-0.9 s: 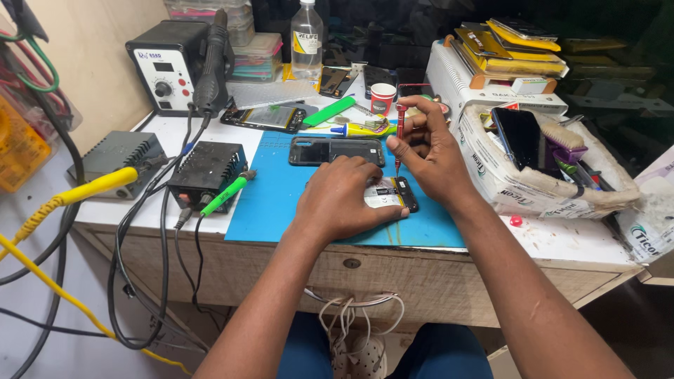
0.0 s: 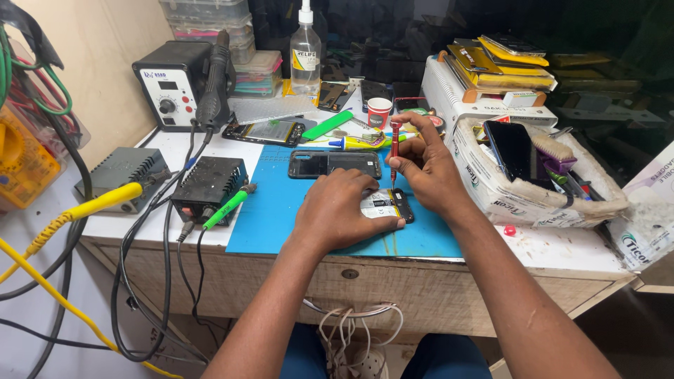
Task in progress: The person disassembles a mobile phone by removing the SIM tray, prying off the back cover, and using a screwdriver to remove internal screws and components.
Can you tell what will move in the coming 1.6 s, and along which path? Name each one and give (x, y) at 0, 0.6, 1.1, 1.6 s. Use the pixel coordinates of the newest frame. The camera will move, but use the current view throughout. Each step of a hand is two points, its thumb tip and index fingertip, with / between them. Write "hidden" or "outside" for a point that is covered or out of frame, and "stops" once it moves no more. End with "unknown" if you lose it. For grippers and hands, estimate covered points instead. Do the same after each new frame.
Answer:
left hand: (402, 228)/(373, 191) (401, 227)/(373, 187) (401, 228)/(375, 176) (401, 227)/(375, 178)
right hand: (388, 162)/(396, 120) (387, 164)/(401, 119) (393, 154)/(411, 123) (399, 149)/(409, 124)

